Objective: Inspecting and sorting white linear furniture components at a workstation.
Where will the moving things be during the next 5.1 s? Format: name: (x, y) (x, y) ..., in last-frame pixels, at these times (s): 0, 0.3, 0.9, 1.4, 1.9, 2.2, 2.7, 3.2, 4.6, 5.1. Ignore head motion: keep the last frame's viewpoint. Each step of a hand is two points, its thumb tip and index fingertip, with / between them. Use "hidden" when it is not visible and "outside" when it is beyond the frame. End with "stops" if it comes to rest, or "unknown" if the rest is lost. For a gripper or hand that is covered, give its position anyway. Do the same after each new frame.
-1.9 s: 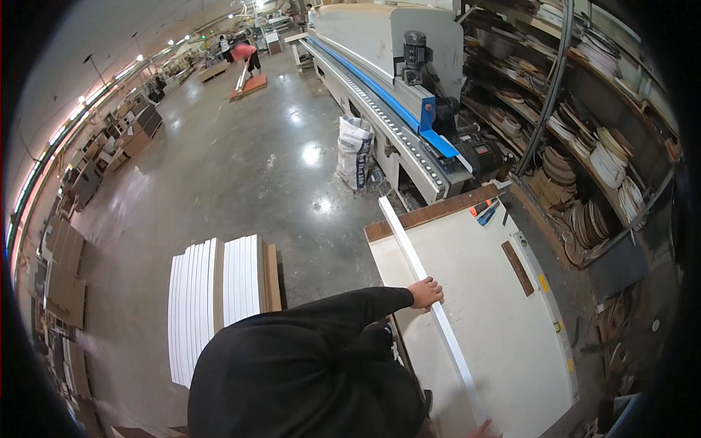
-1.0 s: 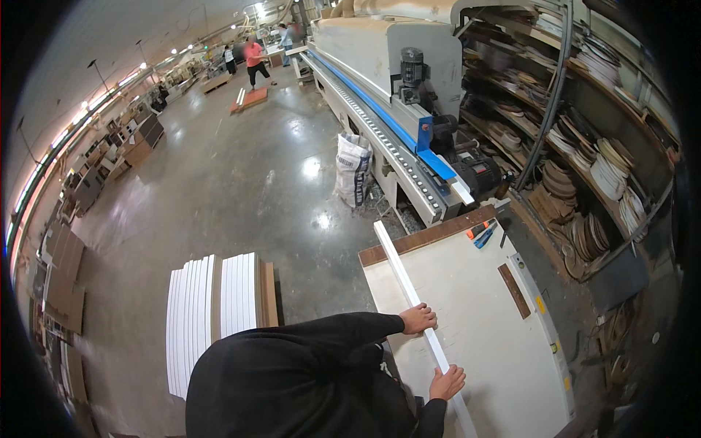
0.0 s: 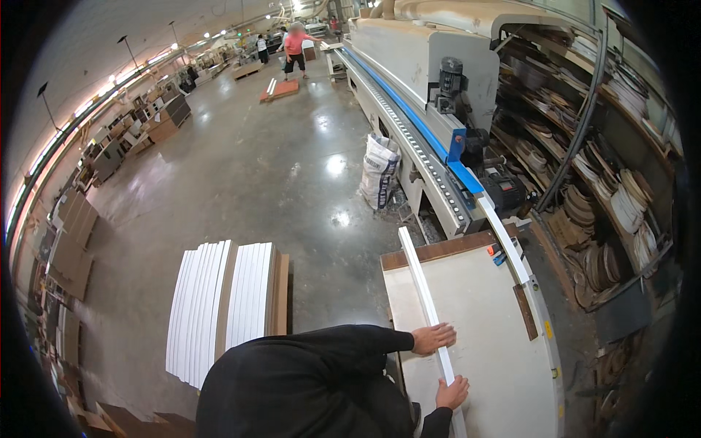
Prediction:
long white strip bundle: (442, 350) (442, 350) (442, 350) (435, 340) (429, 341) (425, 340) (423, 361) (431, 366) (434, 347) (442, 338)
long white strip: (501, 234) (501, 234) (501, 234) (501, 234) (501, 234) (501, 234) (540, 238) (540, 296) (448, 336) (443, 334)
left hand: (433, 354)/(453, 341) (427, 380)/(454, 359) (418, 300)/(426, 275) (416, 252)/(407, 228) (405, 235)/(404, 236) (406, 231)/(403, 234) (485, 238)/(498, 223) (475, 268)/(489, 266) (428, 330)/(439, 321) (438, 330)/(444, 319)
right hand: (442, 382)/(455, 381) (442, 383)/(455, 382) (441, 384)/(459, 383) (442, 393)/(463, 392) (437, 400)/(453, 397) (434, 399)/(451, 396) (430, 389)/(447, 389) (430, 388)/(450, 389) outside outside

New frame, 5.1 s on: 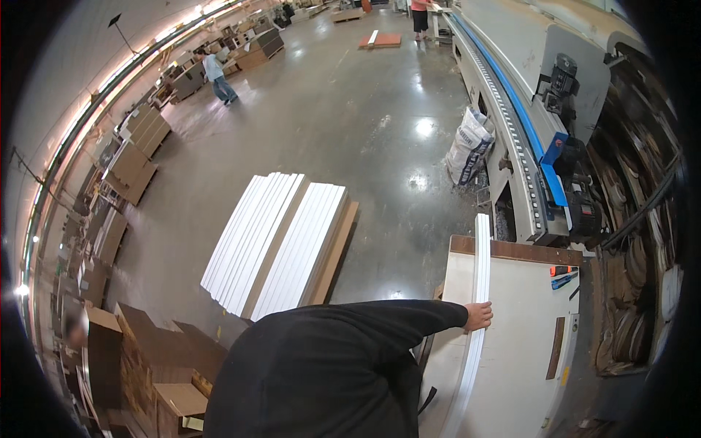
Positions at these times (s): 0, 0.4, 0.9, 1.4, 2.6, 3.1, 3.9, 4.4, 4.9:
long white strip bundle: (474, 339) (475, 339) (477, 344) (482, 335) (466, 332) (457, 347) (468, 381) stops
long white strip: (481, 339) (482, 339) (483, 345) (488, 335) (473, 332) (463, 348) (475, 381) stops
left hand: (475, 330)/(485, 321) (480, 327)/(484, 321) (467, 334)/(483, 326) (474, 342)/(506, 319) (490, 226)/(484, 230) (493, 267)/(496, 263) (467, 325)/(487, 322) (470, 313)/(492, 310) (471, 311)/(493, 308)
right hand: outside outside (448, 422)/(463, 429) (468, 369)/(489, 372) (449, 373)/(473, 380) (450, 361)/(470, 368) (423, 411)/(427, 430) (421, 401)/(431, 417) (421, 407)/(428, 419)

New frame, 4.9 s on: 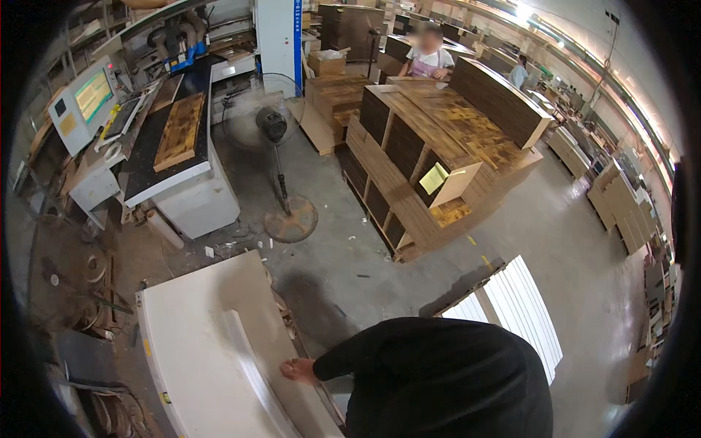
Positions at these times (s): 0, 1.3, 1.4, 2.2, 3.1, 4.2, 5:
long white strip bundle: (269, 402) (269, 402) (269, 402) (269, 402) (287, 412) (310, 426) (289, 407)
long white strip: (263, 404) (263, 404) (263, 404) (263, 404) (281, 415) (303, 428) (284, 409)
right hand: (301, 380)/(283, 372) (295, 380)/(282, 372) (295, 381)/(283, 373) (303, 375)/(284, 366) (295, 415)/(282, 419) stops

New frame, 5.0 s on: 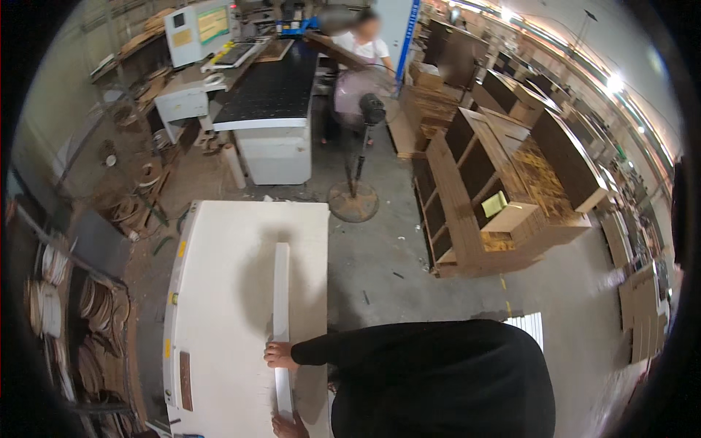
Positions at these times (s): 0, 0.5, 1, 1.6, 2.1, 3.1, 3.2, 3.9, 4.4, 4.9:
left hand: (294, 411)/(273, 415) outside outside outside outside outside outside outside (296, 412)/(276, 428) (300, 416)/(282, 432)
right hand: (286, 368)/(275, 365) (291, 365)/(274, 363) (291, 367)/(273, 364) (293, 363)/(275, 361) (292, 362)/(275, 360) (291, 365)/(272, 360) (291, 365)/(272, 360) (289, 366)/(273, 363) (290, 370)/(273, 366) (278, 335)/(268, 324)

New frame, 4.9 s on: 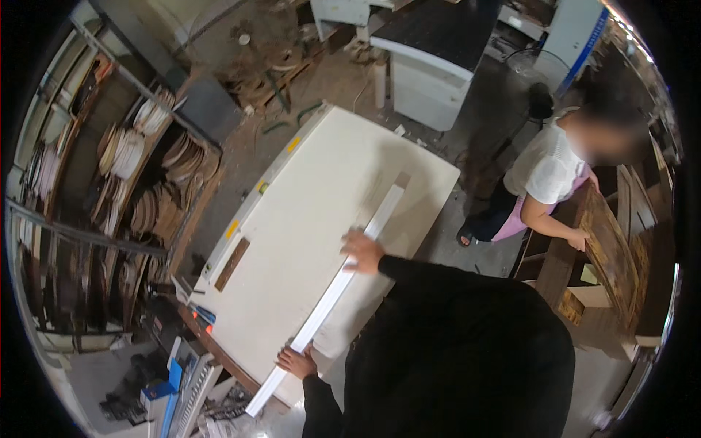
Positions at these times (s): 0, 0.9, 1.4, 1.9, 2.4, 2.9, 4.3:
long white strip bundle: (334, 298) (314, 325) stops
long white strip: (329, 295) (308, 320) stops
right hand: (346, 267)/(343, 252) (388, 183)/(396, 173) (395, 171)/(399, 166) (354, 271)/(338, 260) (373, 247)/(354, 237) (385, 218)/(372, 203) (385, 212)/(375, 199)

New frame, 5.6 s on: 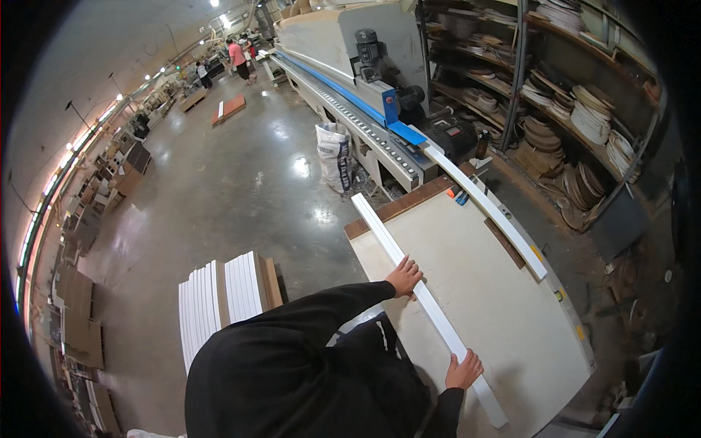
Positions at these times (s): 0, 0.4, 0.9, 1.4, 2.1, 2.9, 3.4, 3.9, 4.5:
long white strip bundle: (430, 310) (429, 307) (419, 304) (427, 313) (438, 327) (445, 338) (447, 343) (449, 337) (419, 307)
long white strip: (436, 307) (433, 304) (422, 302) (431, 311) (444, 324) (451, 334) (453, 340) (454, 334) (425, 304)
long white strip: (482, 200) (482, 200) (482, 200) (493, 217) (460, 320) (468, 338) (471, 350) (471, 341) (432, 301)
left hand: (412, 298)/(422, 274) (414, 302)/(425, 278) (438, 288)/(448, 274) (445, 181)/(454, 172) (430, 287)/(433, 284) (429, 290)/(424, 288) (430, 289)/(421, 287) (432, 289)/(427, 289) (382, 300)/(381, 297)
right hand: (454, 356)/(470, 352) (434, 334)/(452, 327) (432, 339)/(445, 330) (425, 328)/(444, 322) (424, 324)/(459, 307) (495, 400)/(507, 419) (497, 402)/(504, 418) (501, 402)/(508, 417) (508, 425)/(510, 426)

